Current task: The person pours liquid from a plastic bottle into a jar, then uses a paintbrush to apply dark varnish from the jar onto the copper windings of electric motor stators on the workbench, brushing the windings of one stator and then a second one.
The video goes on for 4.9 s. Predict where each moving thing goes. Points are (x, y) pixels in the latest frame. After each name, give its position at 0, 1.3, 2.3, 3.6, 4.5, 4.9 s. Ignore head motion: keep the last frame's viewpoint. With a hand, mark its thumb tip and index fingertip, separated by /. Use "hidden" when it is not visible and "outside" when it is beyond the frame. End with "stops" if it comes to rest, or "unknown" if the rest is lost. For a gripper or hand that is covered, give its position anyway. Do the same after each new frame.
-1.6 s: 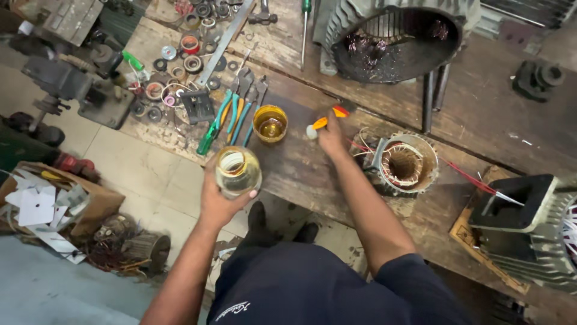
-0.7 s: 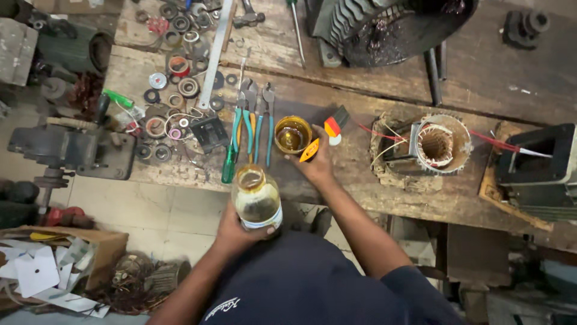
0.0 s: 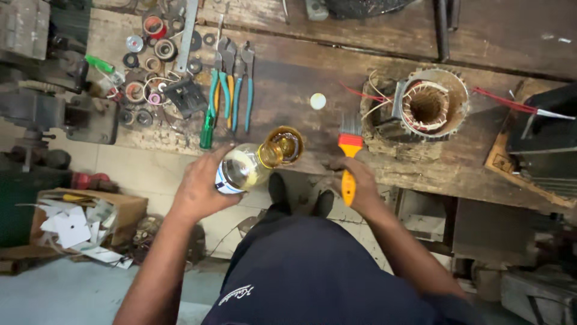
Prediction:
clear plastic bottle with blue-white label: (243, 168) (238, 165) (239, 162) (233, 160) stops
orange-handled paintbrush with red band: (350, 155) (365, 170) (361, 169) (366, 157) (337, 141) (336, 139)
left hand: (241, 195)/(231, 144) (229, 198)/(223, 145) (222, 196)/(220, 140) (217, 194)/(215, 137) stops
right hand: (325, 180)/(333, 164) (365, 176)/(360, 166) (365, 175)/(359, 167) (377, 162)/(360, 151) (346, 169)/(335, 142) (336, 175)/(339, 147)

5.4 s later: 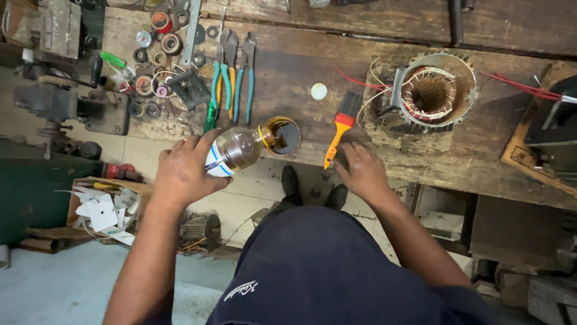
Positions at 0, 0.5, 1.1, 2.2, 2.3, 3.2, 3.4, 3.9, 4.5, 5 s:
clear plastic bottle with blue-white label: (234, 151) (235, 152) (237, 148) (232, 151) (233, 150) (241, 152) (241, 151) (243, 149) (242, 141) (229, 104)
orange-handled paintbrush with red band: (341, 129) (343, 130) (330, 168) (357, 146) stops
white bottle cap: (318, 91) (318, 91) (318, 91) (318, 91) (318, 91) (313, 89) (287, 108) (266, 119) (261, 107) (219, 55)
left hand: (224, 184)/(214, 130) (230, 186)/(217, 131) (233, 180)/(220, 126) (230, 182)/(214, 130) (230, 181)/(215, 129) (237, 184)/(220, 130) (238, 183)/(222, 129) (240, 183)/(223, 128) (247, 174)/(222, 118) (233, 137)/(202, 72)
right hand: (335, 164)/(343, 144) (317, 169)/(332, 147) (343, 199)/(342, 173) (360, 168)/(369, 152) (362, 162)/(375, 152) (305, 88)/(306, 69) (294, 120)/(299, 103) (269, 152)/(268, 106) (259, 137)/(267, 94) (241, 88)/(242, 40)

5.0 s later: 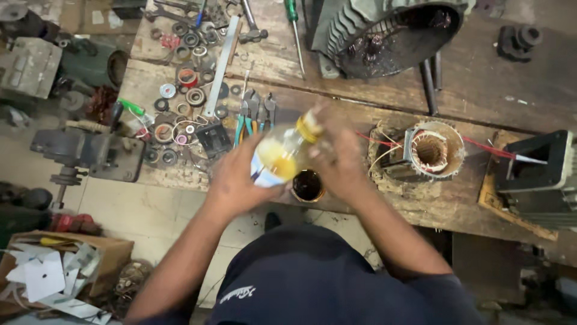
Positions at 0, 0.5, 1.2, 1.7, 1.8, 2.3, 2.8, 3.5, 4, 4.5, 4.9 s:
clear plastic bottle with blue-white label: (280, 156) (311, 76) (309, 90) stops
amber varnish jar: (307, 185) (307, 185) (307, 185) (307, 186) (304, 184) (314, 184) (338, 180) (389, 167) (402, 161) stops
orange-handled paintbrush with red band: (366, 191) (366, 191) (366, 191) (366, 191) (366, 191) (366, 189) (396, 212) (483, 195) (434, 166) (453, 164) (464, 164)
white bottle cap: (313, 121) (320, 50) (322, 65) stops
left hand: (287, 186)/(262, 129) (328, 99)/(297, 52) (284, 206)/(264, 183) (329, 200)/(288, 168) (324, 195)/(287, 169) (335, 191)/(306, 168) (356, 200)/(329, 161) (388, 190)/(386, 143) (392, 184)/(400, 134) (395, 179)/(399, 131) (393, 179)/(397, 130)
right hand: (311, 145)/(322, 110) (375, 211)/(378, 199) (429, 186)/(458, 172) (443, 191)/(453, 169) (436, 200)/(443, 181) (378, 216)/(388, 195) (424, 236)/(417, 220) (509, 199)/(521, 193) (444, 161)/(447, 155) (472, 158)/(478, 154) (489, 158)/(495, 153)

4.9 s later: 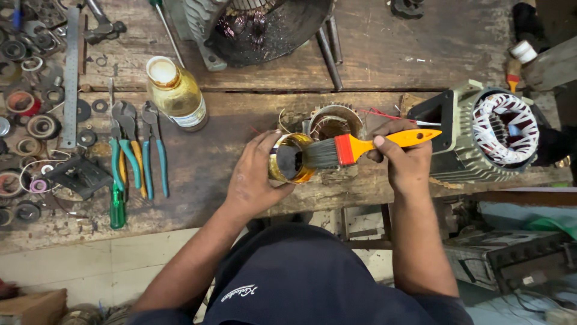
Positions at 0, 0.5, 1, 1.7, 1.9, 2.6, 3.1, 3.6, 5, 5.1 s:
amber varnish jar: (292, 158) (292, 152) (275, 147) (269, 157) (269, 159) (270, 164) (278, 168) (293, 176) (312, 160) (311, 159)
orange-handled paintbrush with red band: (362, 147) (379, 144) (377, 144) (365, 135) (355, 133) (369, 134) (355, 141) (350, 128) (349, 129) (352, 122)
left hand: (291, 183)/(277, 132) (291, 178)/(274, 125) (287, 167)/(260, 121) (283, 177)/(254, 133) (284, 178)/(254, 135) (280, 184)/(253, 141) (302, 181)/(266, 146) (319, 187)/(282, 158) (327, 182)/(301, 146) (327, 182)/(299, 146)
right hand: (379, 140)/(384, 134) (401, 140)/(399, 133) (394, 141)/(393, 135) (376, 130)/(379, 124) (364, 127)/(369, 121) (375, 129)/(378, 125) (370, 133)/(373, 131) (363, 122)/(361, 122) (365, 121)/(360, 111) (370, 113)/(365, 105)

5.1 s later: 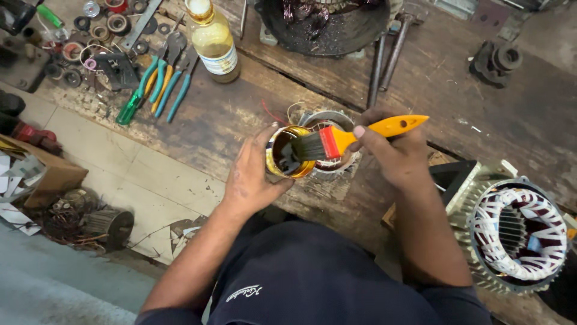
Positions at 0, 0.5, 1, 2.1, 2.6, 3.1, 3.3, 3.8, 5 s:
amber varnish jar: (290, 152) (290, 150) (275, 136) (267, 127) (265, 127) (267, 125) (268, 125) (266, 113) (275, 102)
orange-handled paintbrush with red band: (347, 138) (381, 136) (373, 150) (342, 152) (328, 170) (358, 167) (359, 161) stops
left hand: (290, 179)/(274, 125) (287, 178)/(272, 123) (269, 165)/(262, 105) (267, 152)/(260, 98) (267, 153)/(257, 99) (270, 150)/(258, 97) (269, 150)/(261, 95) (271, 137)/(259, 81) (277, 128)/(271, 67)
right hand: (360, 132)/(362, 123) (401, 130)/(402, 125) (394, 150)/(397, 144) (348, 161)/(348, 151) (335, 182)/(333, 166) (367, 171)/(370, 161) (370, 166)/(371, 157) (369, 154)/(372, 150) (362, 159)/(367, 164)

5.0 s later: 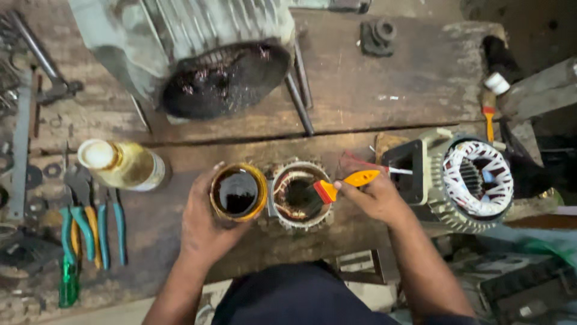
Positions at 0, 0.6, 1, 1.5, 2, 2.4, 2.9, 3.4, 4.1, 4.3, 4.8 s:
amber varnish jar: (238, 193) (244, 186) (252, 188) (275, 201) (281, 207) (281, 207) (283, 206) (274, 206) (298, 189) (308, 184) (315, 171)
orange-handled paintbrush with red band: (336, 187) (337, 192) (325, 197) (323, 201) (308, 205) (343, 185) (369, 179) (381, 189) (368, 220) (363, 234) (352, 244)
left hand: (253, 213)/(216, 167) (258, 206)/(223, 159) (265, 207)/(233, 160) (282, 225)/(258, 174) (281, 234)/(262, 183) (278, 231)/(261, 182) (284, 230)/(265, 182) (278, 230)/(249, 182) (297, 219)/(281, 160) (302, 212)/(297, 151) (308, 196)/(305, 137)
right hand: (337, 188)/(343, 189) (342, 188)/(342, 192) (335, 188)/(334, 188) (328, 204)/(325, 194) (308, 204)/(309, 198) (356, 179)/(354, 175) (387, 172)/(385, 167) (403, 182)/(395, 177) (382, 220)/(383, 215) (374, 237)/(379, 235) (363, 245)/(368, 246)

